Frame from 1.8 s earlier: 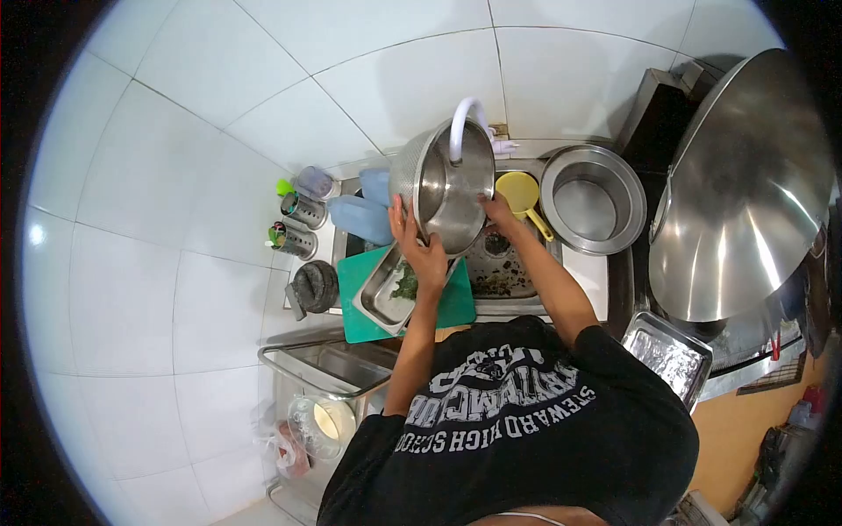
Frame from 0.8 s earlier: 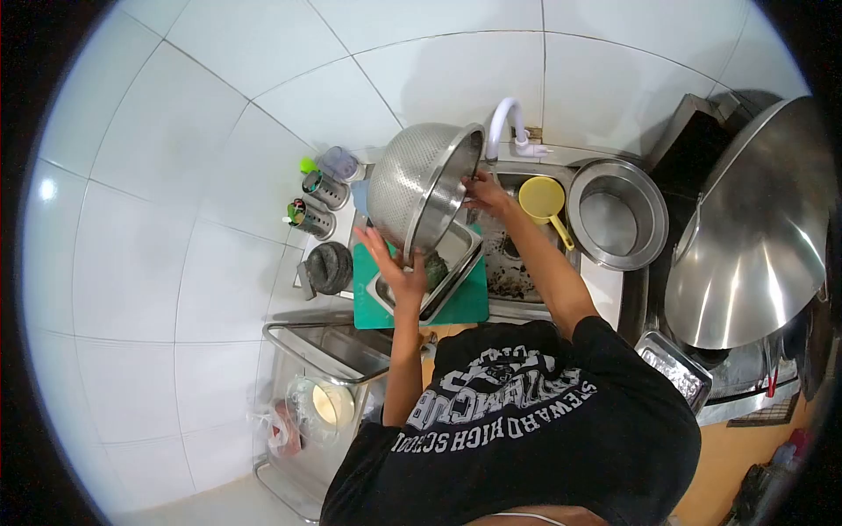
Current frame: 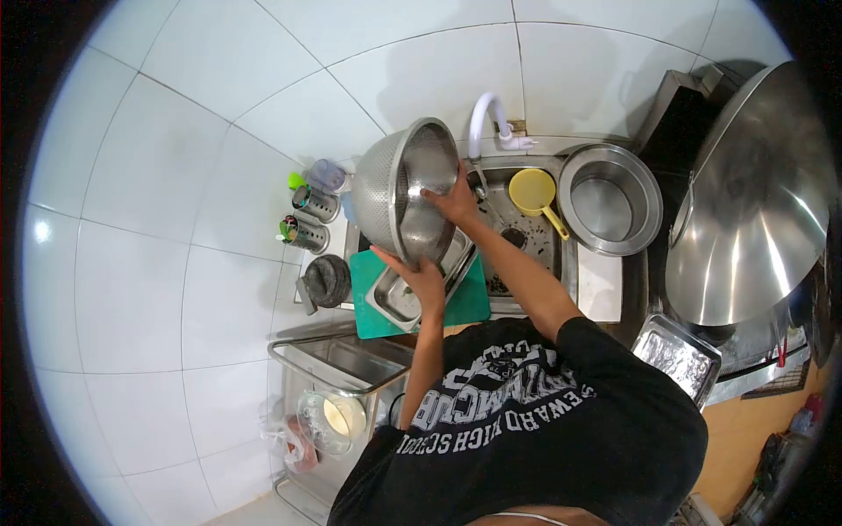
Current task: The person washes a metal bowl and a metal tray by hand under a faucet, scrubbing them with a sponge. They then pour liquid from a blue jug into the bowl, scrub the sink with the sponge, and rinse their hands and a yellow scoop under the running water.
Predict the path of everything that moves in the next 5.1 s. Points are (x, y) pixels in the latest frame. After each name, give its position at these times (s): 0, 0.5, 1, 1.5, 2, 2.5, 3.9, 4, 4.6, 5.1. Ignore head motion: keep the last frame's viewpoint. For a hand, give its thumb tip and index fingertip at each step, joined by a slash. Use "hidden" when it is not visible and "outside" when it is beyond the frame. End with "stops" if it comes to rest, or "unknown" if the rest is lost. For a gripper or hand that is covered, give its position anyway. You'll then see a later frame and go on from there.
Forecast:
perforated steel colander bowl: (408, 192) (405, 194) (408, 195) (405, 196) (414, 200) (440, 202) (433, 185) (436, 185) (463, 211) (520, 200)
left hand: (423, 255)/(373, 244) (423, 257)/(372, 246) (425, 261)/(374, 246) (418, 265)/(367, 254) (421, 266)/(368, 256) (453, 260)/(406, 250) (436, 233)/(391, 227) (439, 233)/(395, 226) (426, 246)/(405, 221) (478, 209)/(462, 200)
right hand: (426, 193)/(467, 156) (438, 196)/(461, 153) (432, 192)/(451, 159) (442, 192)/(437, 192) (444, 192)/(442, 193) (478, 202)/(478, 197) (474, 197)/(477, 173) (463, 217)/(456, 193) (506, 195)/(517, 174) (564, 229)/(571, 185)

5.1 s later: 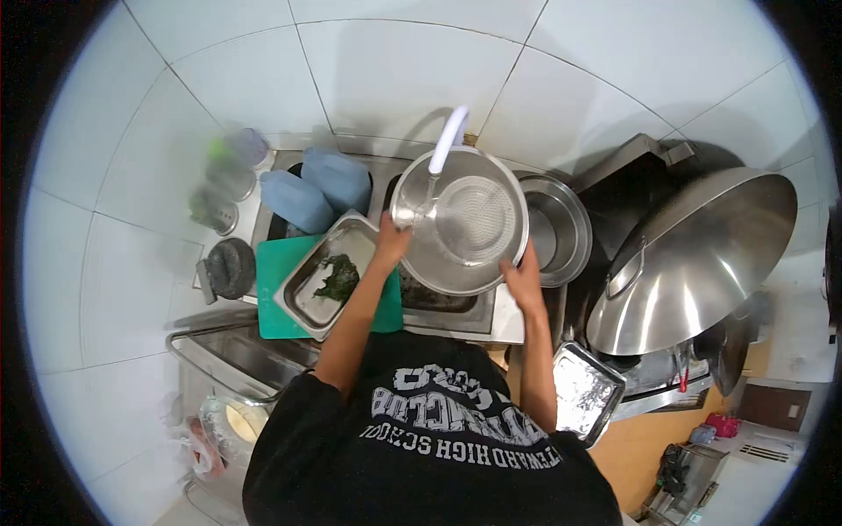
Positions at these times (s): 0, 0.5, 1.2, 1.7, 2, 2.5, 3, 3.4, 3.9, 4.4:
perforated steel colander bowl: (460, 220) (441, 230) (407, 237) (426, 243) (448, 246) (417, 249) (407, 244) (392, 230) (363, 208) (235, 251)
left hand: (411, 219)/(394, 204) (403, 200)/(421, 203) (360, 223)/(380, 225) (362, 215)/(381, 220) (379, 228)/(389, 225) (370, 219)/(387, 212) (372, 268)/(358, 246) (355, 262)/(338, 216) (327, 264)/(307, 224) (245, 330)/(215, 316)
right hand: (503, 259)/(520, 217) (452, 287)/(450, 257) (438, 221)/(449, 197) (483, 230)/(497, 227) (503, 241)/(496, 239) (418, 278)/(422, 260) (419, 305)/(403, 293) (434, 305)/(427, 286) (466, 302)/(460, 286) (449, 280)/(442, 272)

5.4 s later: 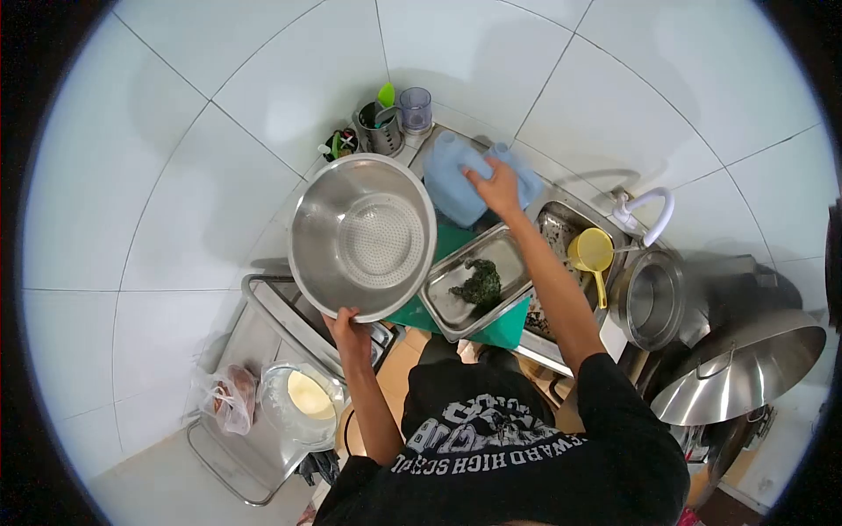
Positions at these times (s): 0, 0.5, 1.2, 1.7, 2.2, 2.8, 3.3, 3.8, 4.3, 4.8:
perforated steel colander bowl: (362, 238) (410, 226) (495, 263) (509, 273) (509, 272) (496, 220) (462, 178) (395, 227) (386, 236) (432, 231)
blue plastic jug: (457, 179) (617, 233) (604, 348) (612, 347) (599, 335) (620, 310) (605, 300) (634, 257) (541, 209) (661, 254)
dark green scouring sponge: (479, 284) (479, 284) (479, 284) (479, 284) (479, 284) (479, 284) (479, 284) (479, 284) (479, 284) (502, 261)
left hand: (351, 306)/(333, 285) (386, 294)/(362, 268) (457, 309)/(440, 269) (471, 312)/(460, 267) (477, 310)/(462, 263) (450, 256)/(433, 221) (399, 233)/(394, 205) (343, 295)/(338, 286) (350, 310)/(340, 282) (396, 305)/(379, 272)
right hand: (464, 172)/(480, 167) (649, 227)/(670, 203) (604, 305)/(595, 289) (592, 305)/(585, 294) (585, 292)/(575, 280) (661, 297)/(666, 274) (635, 277)/(644, 258) (505, 169)/(513, 155) (468, 185)/(471, 165) (484, 265)/(498, 245)

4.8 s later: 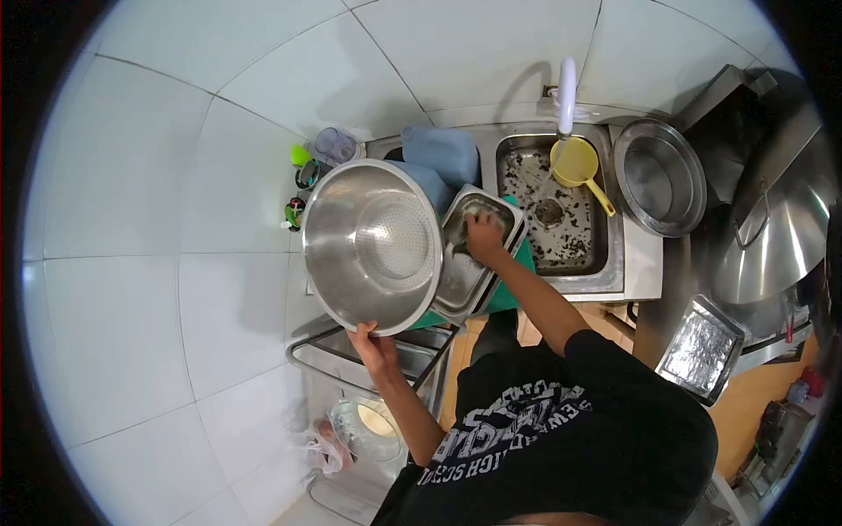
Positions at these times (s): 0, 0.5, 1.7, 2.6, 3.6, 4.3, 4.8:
perforated steel colander bowl: (372, 246) (425, 250) (486, 204) (500, 197) (417, 178) (457, 185) (460, 181)
dark green scouring sponge: (478, 226) (513, 219) (426, 200) (444, 216) (451, 262) (431, 252) (438, 257)
left hand: (370, 322)/(351, 301) (418, 320)/(386, 301) (462, 275)/(434, 250) (468, 269)/(438, 237) (409, 255)/(366, 248) (423, 257)/(384, 218) (427, 248)/(389, 211)
right hand: (465, 238)/(469, 213) (502, 191)/(495, 199) (432, 224)/(429, 192) (441, 228)/(440, 203) (463, 261)/(441, 254) (426, 258)/(417, 243) (438, 253)/(417, 241)

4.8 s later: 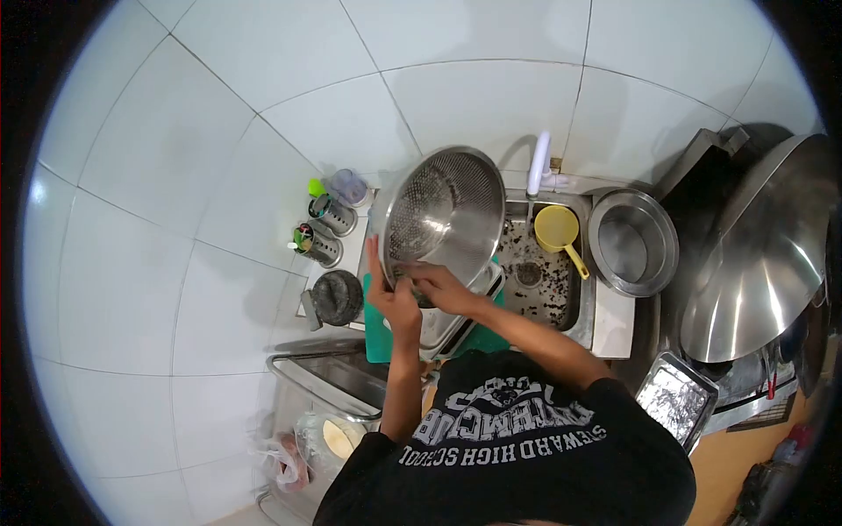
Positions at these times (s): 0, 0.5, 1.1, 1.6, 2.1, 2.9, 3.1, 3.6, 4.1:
perforated steel colander bowl: (438, 224) (425, 221) (438, 248) (414, 241) (401, 192) (434, 221) (441, 234) (434, 247) (442, 259)
dark green scouring sponge: (413, 284) (422, 287) (455, 237) (460, 257) (411, 274) (425, 289) (455, 218) (438, 268) (462, 245)
left hand: (404, 273)/(379, 238) (383, 268)/(363, 225) (399, 287)/(382, 242) (372, 267)/(362, 220) (387, 254)/(344, 224) (400, 279)/(375, 246) (413, 290)/(387, 254) (399, 286)/(381, 265) (410, 305)/(390, 275)
right hand: (416, 284)/(400, 271) (448, 298)/(436, 282) (458, 257)/(451, 242) (470, 269)/(451, 263) (412, 287)/(397, 258) (438, 295)/(417, 283) (461, 238)/(448, 231) (467, 274)/(456, 264) (477, 263)/(465, 250)

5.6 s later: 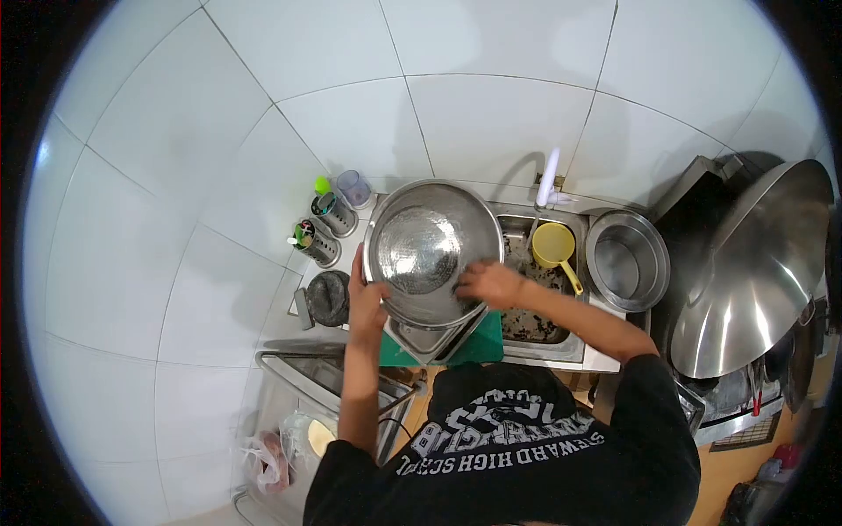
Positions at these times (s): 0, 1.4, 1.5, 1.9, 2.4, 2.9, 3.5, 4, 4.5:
perforated steel colander bowl: (433, 254) (448, 237) (453, 234) (457, 226) (448, 223) (446, 250) (435, 264) (423, 266) (405, 248)
dark green scouring sponge: (466, 283) (491, 262) (493, 242) (432, 240) (428, 237) (469, 161) (466, 193) (461, 182) (461, 274)
left hand: (386, 283)/(370, 245) (427, 276)/(419, 266) (440, 282)/(429, 274) (435, 255)/(435, 260) (415, 256)/(419, 264) (395, 261)/(397, 267) (379, 268)/(389, 260) (346, 297)/(359, 283) (349, 277)/(366, 257)
right hand: (476, 302)/(454, 290) (503, 275)/(478, 263) (510, 261)/(482, 246) (432, 265)/(435, 245) (426, 248)/(426, 237) (470, 170)/(465, 161) (468, 210)/(466, 190) (473, 176)/(462, 167) (455, 290)/(452, 271)

